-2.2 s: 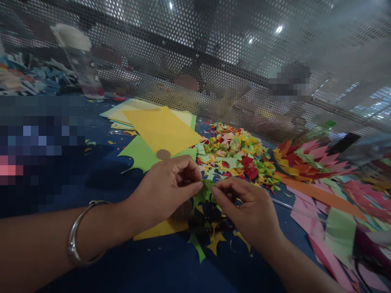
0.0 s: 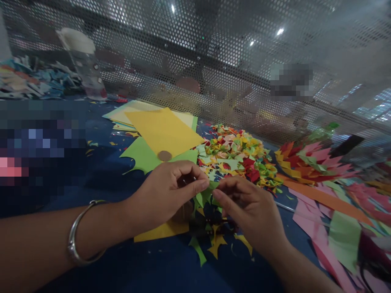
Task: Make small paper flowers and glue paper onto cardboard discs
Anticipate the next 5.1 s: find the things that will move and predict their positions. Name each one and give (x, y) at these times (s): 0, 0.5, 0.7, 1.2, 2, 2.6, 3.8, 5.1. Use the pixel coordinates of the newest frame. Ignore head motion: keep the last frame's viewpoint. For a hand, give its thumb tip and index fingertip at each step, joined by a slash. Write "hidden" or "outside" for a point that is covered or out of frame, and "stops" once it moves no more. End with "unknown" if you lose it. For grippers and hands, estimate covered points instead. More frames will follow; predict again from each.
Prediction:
left hand: (210, 183)/(205, 189) (201, 190)/(206, 183) (203, 188)/(205, 179) (207, 187)/(203, 178) (212, 195)/(203, 185) (210, 193)/(196, 185) (209, 198)/(199, 183) (208, 197)/(201, 178)
right hand: (215, 191)/(217, 194) (217, 198)/(219, 205) (216, 199)/(218, 206) (214, 194)/(219, 200) (214, 194)/(219, 201) (212, 195)/(219, 199) (214, 195)/(217, 202) (214, 192)/(216, 201)

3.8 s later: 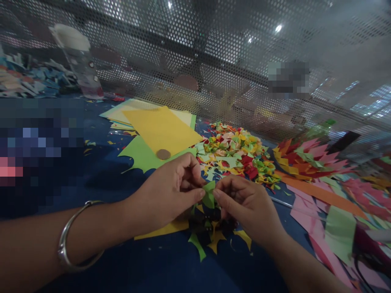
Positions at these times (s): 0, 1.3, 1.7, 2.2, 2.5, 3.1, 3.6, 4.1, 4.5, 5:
small green paper cutout: (209, 192) (206, 187) (205, 193) (202, 195) (206, 192) (210, 190) (208, 192) (208, 197) (212, 201) (211, 187)
left hand: (208, 195)/(198, 180) (207, 194)/(200, 176) (204, 198)/(201, 192) (201, 190)/(200, 186) (204, 193)/(203, 189) (213, 197)/(205, 194) (213, 201)/(204, 201) (214, 211)/(204, 214) (223, 212)/(209, 214) (210, 177)/(207, 179)
right hand: (213, 192)/(216, 199) (213, 189)/(215, 198) (211, 195)/(212, 199) (212, 202)/(205, 197) (215, 198)/(211, 197) (215, 195)/(216, 199) (214, 195)/(214, 200) (212, 199)/(215, 204) (217, 199)/(222, 207) (213, 197)/(214, 191)

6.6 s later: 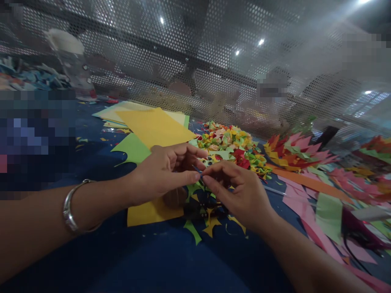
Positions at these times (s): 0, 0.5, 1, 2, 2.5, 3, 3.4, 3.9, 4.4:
small green paper cutout: (200, 174) (202, 176) (201, 174) (201, 173) (201, 174) (202, 178) (203, 178) (199, 173) (194, 165)
left hand: (203, 176)/(206, 157) (207, 177)/(207, 157) (206, 173)/(203, 152) (204, 173)/(202, 151) (203, 175)/(201, 153) (204, 185)/(206, 156) (206, 180)/(203, 159) (202, 169)/(201, 160) (195, 162)/(188, 160)
right hand: (205, 179)/(203, 179) (207, 182)/(202, 182) (204, 180)/(201, 179) (205, 180)/(203, 177) (206, 180)/(203, 177) (208, 179)/(205, 178) (211, 181)/(207, 182) (211, 182)/(204, 183) (231, 160)/(226, 158)

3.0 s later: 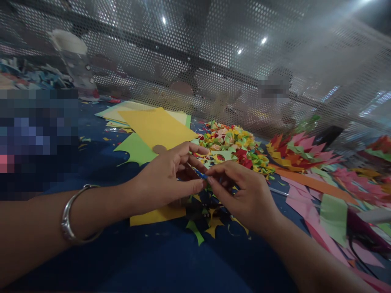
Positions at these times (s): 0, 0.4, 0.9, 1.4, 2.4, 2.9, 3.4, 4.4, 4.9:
small green paper cutout: (205, 178) (205, 178) (202, 173) (196, 165) (195, 164) (198, 173) (195, 176) (194, 180) (195, 180)
blue hot glue gun: hidden hidden hidden (266, 189) (288, 165) (261, 147) (255, 163) (246, 187) (246, 187)
left hand: (207, 185)/(208, 156) (209, 180)/(205, 159) (205, 169)/(203, 160) (197, 162)/(190, 160) (199, 160)/(189, 161) (200, 169)/(190, 168) (193, 169)/(191, 174) (189, 173)/(189, 179) (189, 175)/(190, 181)
right hand: (211, 179)/(207, 178) (213, 181)/(209, 183) (214, 183)/(206, 183) (234, 160)/(228, 158) (296, 168)/(283, 173) (261, 161)/(258, 174) unknown

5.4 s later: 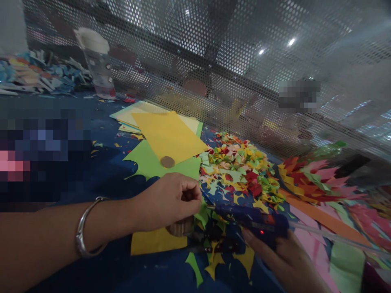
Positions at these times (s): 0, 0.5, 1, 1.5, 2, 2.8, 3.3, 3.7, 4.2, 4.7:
small green paper cutout: (202, 212) (207, 204) (209, 203) (209, 208) (210, 204) (209, 204) (204, 202) (199, 214) (199, 214) hidden
blue hot glue gun: (257, 221) (265, 208) (268, 210) (269, 248) stops
dark red thread snips: (217, 245) (217, 245) (217, 245) (217, 245) (217, 245) (217, 245) (217, 245) (217, 245) (211, 245) (221, 231)
round brown wooden disc: (180, 225) (180, 225) (180, 225) (180, 225) (180, 225) (180, 225) (180, 225) (180, 225) (170, 228) (170, 232)
left hand: (199, 204)/(196, 210) (207, 198)/(202, 199) (208, 197)/(200, 196) (208, 205)/(198, 202) (211, 203)/(203, 205) (208, 203)/(204, 195) (190, 195)/(188, 195) (175, 241)/(176, 219) (173, 222)/(166, 206) (169, 210)/(171, 205)
right hand: (245, 232)/(241, 224) (252, 213)/(269, 247) (257, 210)/(262, 230) (250, 221)/(257, 236) (215, 206)/(220, 224) (212, 207)/(216, 220) (209, 206)/(214, 219) (203, 209)/(205, 214) (207, 239)/(212, 238) (219, 229)/(224, 237)

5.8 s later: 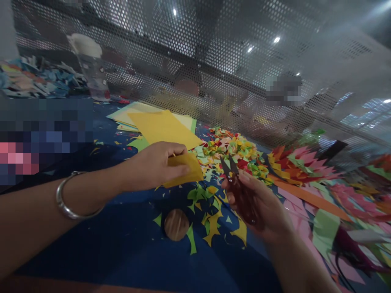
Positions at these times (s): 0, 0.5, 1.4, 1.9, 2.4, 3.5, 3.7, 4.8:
dark red thread snips: (241, 193) (235, 191) (214, 181) (214, 181) (214, 182) (213, 185) stops
small folded yellow paper: (183, 169) (188, 183) (184, 176) (185, 177) (185, 177) (185, 188) (185, 189) (185, 197)
left hand: (190, 170)/(186, 167) (200, 180)/(196, 174) (197, 172)/(197, 168) (198, 174)/(199, 169) (200, 174)/(199, 170) (203, 180)/(197, 175) (204, 181)/(198, 176) (205, 189)/(200, 183)
right hand: (239, 174)/(237, 182) (233, 177)/(228, 179) (217, 185)/(212, 185) (216, 185)/(212, 186) (217, 186)/(212, 189) (214, 188)/(211, 191) (213, 188)/(210, 191) (212, 190)/(209, 193)

